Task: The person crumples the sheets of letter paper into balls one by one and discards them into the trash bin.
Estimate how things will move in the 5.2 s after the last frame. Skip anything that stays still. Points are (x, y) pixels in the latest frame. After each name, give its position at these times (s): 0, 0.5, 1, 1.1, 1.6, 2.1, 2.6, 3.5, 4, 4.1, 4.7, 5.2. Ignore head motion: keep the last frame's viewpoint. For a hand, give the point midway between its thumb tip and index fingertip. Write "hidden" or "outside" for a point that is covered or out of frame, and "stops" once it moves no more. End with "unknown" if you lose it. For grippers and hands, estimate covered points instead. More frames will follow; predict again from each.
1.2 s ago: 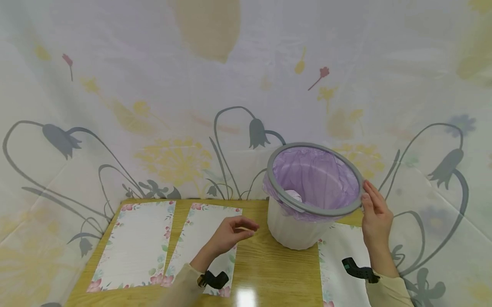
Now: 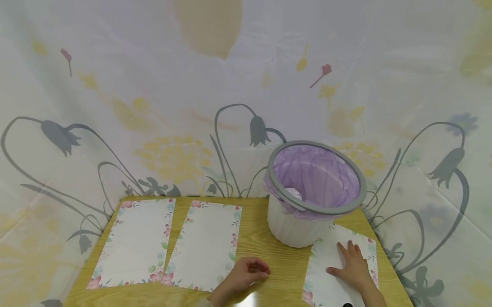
floral-bordered letter paper: (339, 271) (328, 272) (323, 275) (324, 275) (322, 272) (312, 276) (294, 278) (259, 275) (253, 269) (251, 268) (256, 259) (254, 259)
left hand: (269, 270) (281, 271) (282, 268) (282, 268) (281, 268) (271, 262) (258, 252) (238, 242) (250, 252) (253, 253) (259, 251) (257, 238)
right hand: (333, 255) (321, 254) (321, 256) (330, 258) (361, 266) (345, 271) (328, 270) (294, 269) (270, 257) (266, 256) stops

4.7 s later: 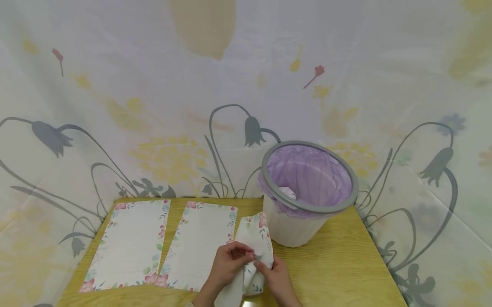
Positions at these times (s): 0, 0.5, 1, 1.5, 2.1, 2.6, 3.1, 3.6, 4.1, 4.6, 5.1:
floral-bordered letter paper: (251, 259) (249, 259) (250, 267) (253, 267) (248, 267) (254, 267) (256, 268) (251, 263) (254, 255) (259, 253) (258, 252)
left hand: (254, 251) (252, 238) (255, 249) (248, 249) (247, 242) (252, 238) (254, 238) (241, 231) (240, 235) (247, 240) (248, 235)
right hand: (257, 256) (260, 257) (259, 251) (269, 240) (256, 249) (256, 251) (257, 253) (258, 252) (269, 253) (273, 249) (272, 249)

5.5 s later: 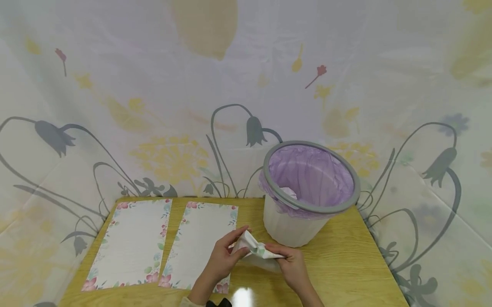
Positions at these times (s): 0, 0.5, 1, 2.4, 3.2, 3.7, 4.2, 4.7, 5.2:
floral-bordered letter paper: (258, 252) (256, 255) (251, 251) (246, 245) (251, 248) (262, 251) (262, 251) (255, 256) (261, 252)
left hand: (251, 236) (249, 242) (235, 234) (246, 234) (251, 237) (260, 245) (258, 246) (256, 239) (253, 254)
right hand: (271, 250) (266, 248) (263, 243) (251, 253) (258, 242) (268, 240) (266, 240) (259, 243) (266, 240)

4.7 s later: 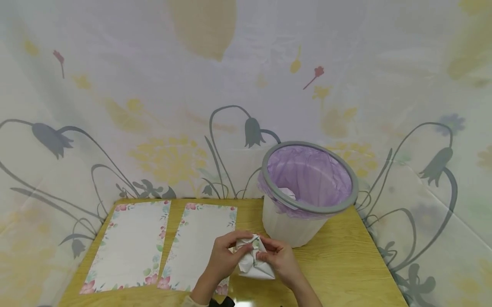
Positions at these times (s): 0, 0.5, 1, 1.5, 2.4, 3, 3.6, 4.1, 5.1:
floral-bordered letter paper: (254, 257) (260, 253) (257, 253) (253, 253) (245, 252) (243, 246) (240, 244) (241, 242) (250, 247)
left hand: (255, 240) (252, 255) (256, 256) (251, 245) (241, 231) (239, 226) (237, 224) (244, 228) (256, 241)
right hand: (258, 243) (265, 240) (261, 241) (257, 240) (252, 257) (247, 255) (244, 261) (249, 255) (253, 243)

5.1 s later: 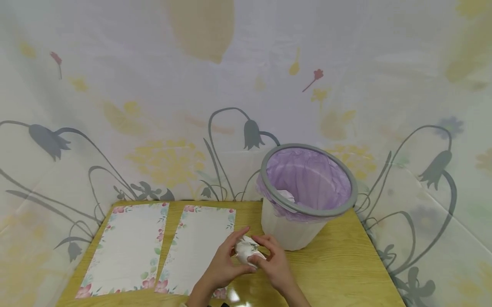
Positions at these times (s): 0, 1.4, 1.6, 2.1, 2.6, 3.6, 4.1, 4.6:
right hand: (252, 246) (254, 245) (251, 251) (247, 253) (250, 257) (255, 246) stops

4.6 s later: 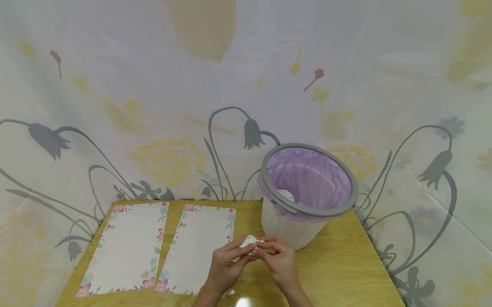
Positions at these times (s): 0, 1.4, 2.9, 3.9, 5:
floral-bordered letter paper: (251, 245) (250, 242) (247, 242) (242, 228) (264, 179)
left hand: (257, 250) (254, 246) (250, 246) (247, 228) (267, 180)
right hand: (257, 247) (302, 232) (359, 191) (349, 191) (350, 191)

